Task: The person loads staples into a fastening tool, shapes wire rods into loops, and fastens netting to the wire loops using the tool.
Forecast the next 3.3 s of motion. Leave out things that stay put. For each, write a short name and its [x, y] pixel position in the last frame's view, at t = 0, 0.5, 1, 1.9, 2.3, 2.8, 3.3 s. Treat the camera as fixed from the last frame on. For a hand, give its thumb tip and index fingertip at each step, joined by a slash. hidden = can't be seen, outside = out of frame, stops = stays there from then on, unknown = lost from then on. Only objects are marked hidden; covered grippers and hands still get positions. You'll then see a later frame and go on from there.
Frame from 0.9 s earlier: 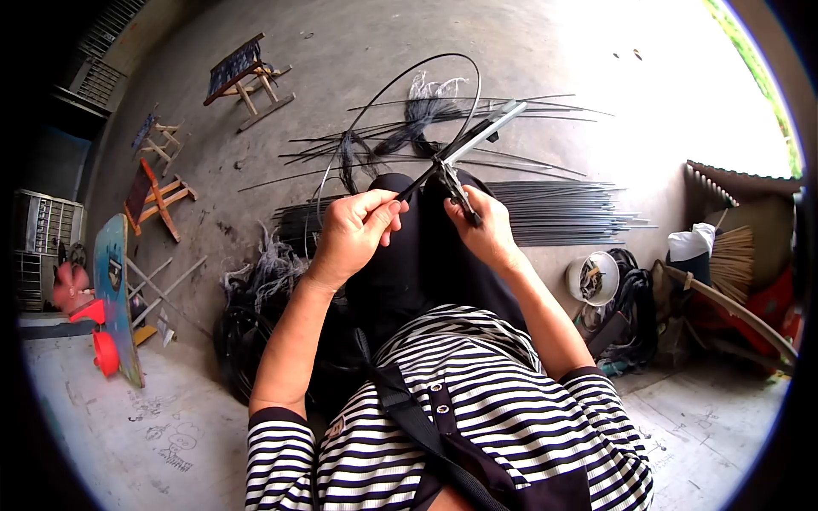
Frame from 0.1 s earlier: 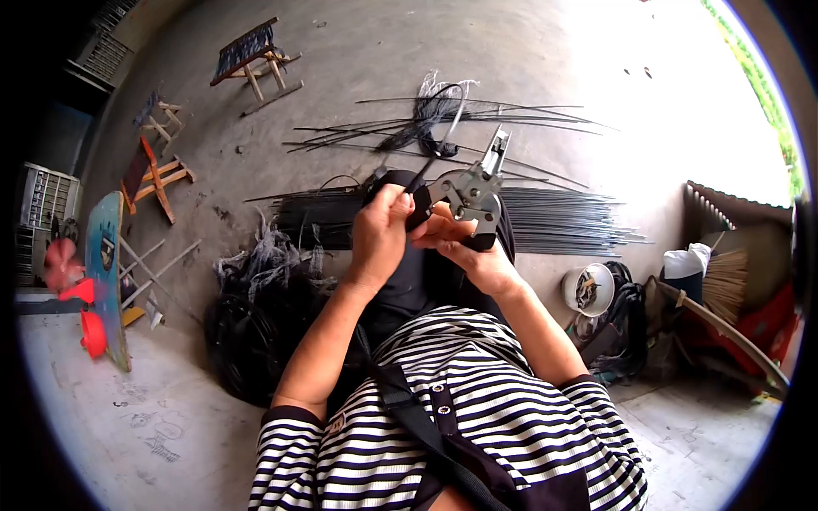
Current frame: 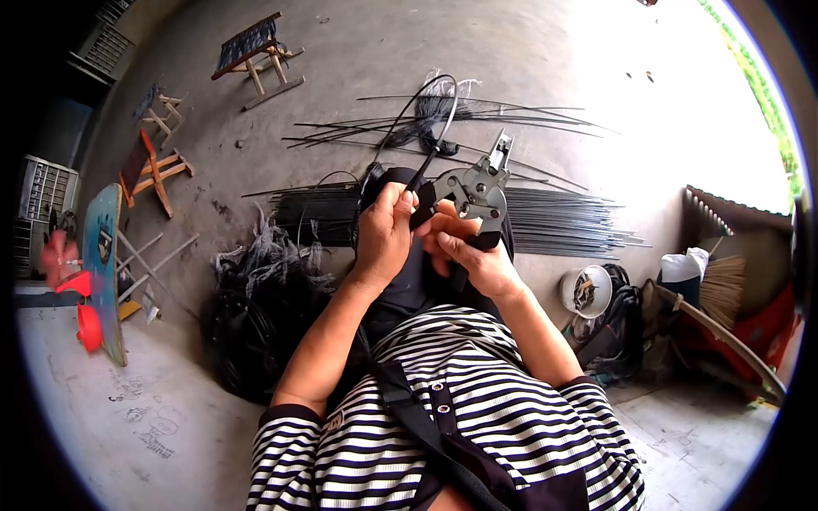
metal fastening pliers with staple magazine: [477, 189] [496, 185] [445, 182] [429, 165] [421, 156] [428, 160] [425, 166]
black wire rod loop: [437, 82] [428, 91] [383, 66] [381, 63] [357, 76] [379, 74] [372, 106]
left hand: [410, 191]/[412, 204] [398, 192]/[413, 205] [400, 191]/[413, 191] [396, 186]/[398, 175] [390, 173]/[387, 173] [400, 172]/[395, 173] [367, 143]/[360, 140]
right hand: [439, 238]/[424, 212] [477, 234]/[470, 221] [458, 237]/[461, 229] [449, 216]/[458, 217] [434, 198]/[448, 195] [435, 198]/[451, 200] [438, 221]/[445, 223]

